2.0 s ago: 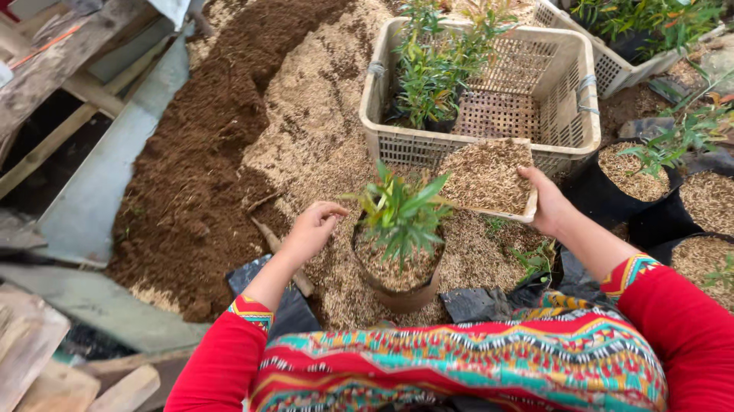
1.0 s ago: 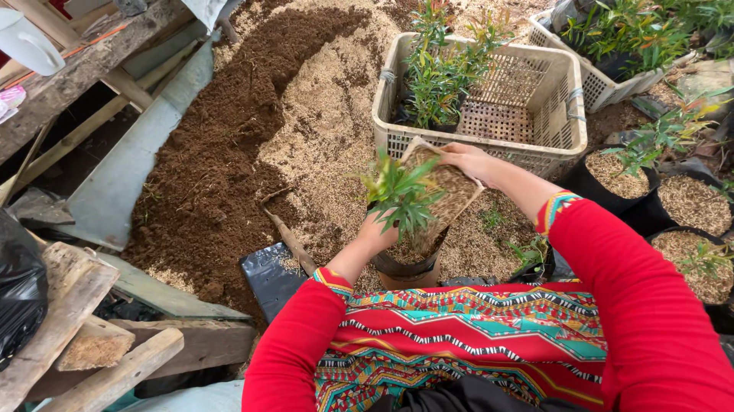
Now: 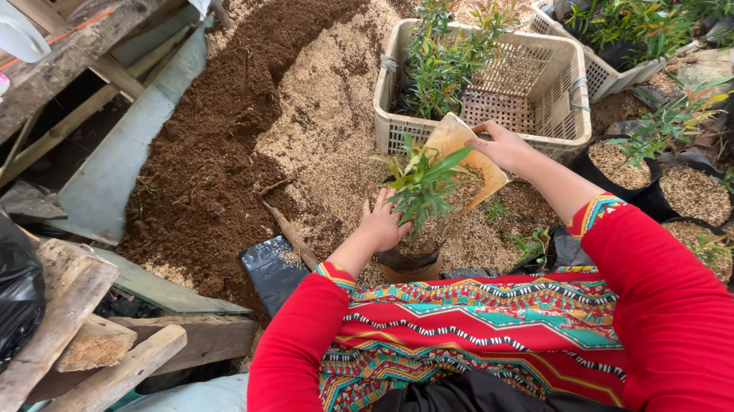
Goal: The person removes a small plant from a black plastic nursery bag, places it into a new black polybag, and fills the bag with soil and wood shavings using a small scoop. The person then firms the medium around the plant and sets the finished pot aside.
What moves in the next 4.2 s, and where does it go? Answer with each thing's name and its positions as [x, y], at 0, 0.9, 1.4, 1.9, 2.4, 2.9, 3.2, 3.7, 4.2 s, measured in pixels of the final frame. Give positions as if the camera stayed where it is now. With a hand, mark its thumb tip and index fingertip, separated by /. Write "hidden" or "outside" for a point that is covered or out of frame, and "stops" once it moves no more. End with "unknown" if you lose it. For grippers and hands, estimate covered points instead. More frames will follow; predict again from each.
small tan plastic scoop: [468, 162] [474, 174] [465, 190] stops
left hand: [409, 225]/[404, 198] [391, 205]/[405, 187] [411, 216]/[413, 209] [398, 206]/[406, 198] [394, 205]/[400, 202] [395, 207]/[401, 198] [394, 208]/[402, 195] [393, 237]/[407, 222] [394, 243]/[392, 231]
right hand: [467, 143]/[473, 134] [493, 162]/[494, 167] [441, 266]/[420, 262] [447, 243]/[439, 236] [453, 204]/[442, 193] [544, 184]/[531, 183] [570, 140]/[567, 115] [442, 248]/[438, 226] [439, 255]/[429, 247]

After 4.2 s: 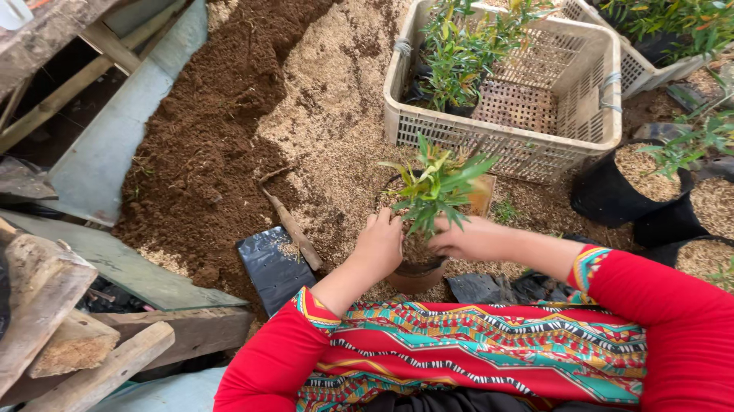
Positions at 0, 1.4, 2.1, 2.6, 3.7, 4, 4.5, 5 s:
left hand: [398, 241]/[397, 228] [419, 211]/[412, 202] [407, 212]/[404, 207] [421, 257]/[394, 216] [416, 259]/[405, 233] [405, 243]/[406, 224] [368, 173]/[376, 157] [407, 252]/[397, 222]
right hand: [446, 257]/[436, 249] [451, 250]/[423, 236] [443, 235]/[419, 227] [449, 225]/[447, 220] [442, 255]/[431, 223] [442, 247]/[424, 233] [430, 175]/[411, 151] [444, 243]/[434, 227]

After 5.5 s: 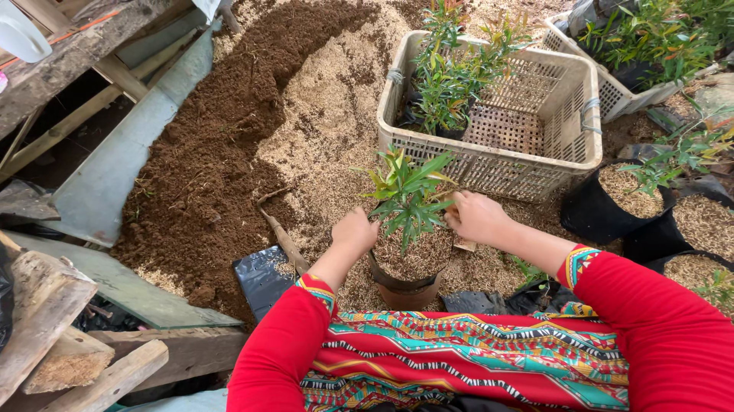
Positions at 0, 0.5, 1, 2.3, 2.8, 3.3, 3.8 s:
left hand: [377, 223]/[360, 218] [373, 227]/[358, 239] [371, 225]/[360, 237] [378, 218]/[366, 232] [378, 219]/[365, 233] [368, 231]/[359, 239] [370, 227]/[361, 245]
right hand: [451, 215]/[456, 213] [447, 222]/[463, 232] [443, 229]/[460, 237] [453, 244]/[458, 253] [451, 240]/[463, 249] [448, 237]/[462, 245] [452, 229]/[463, 243]

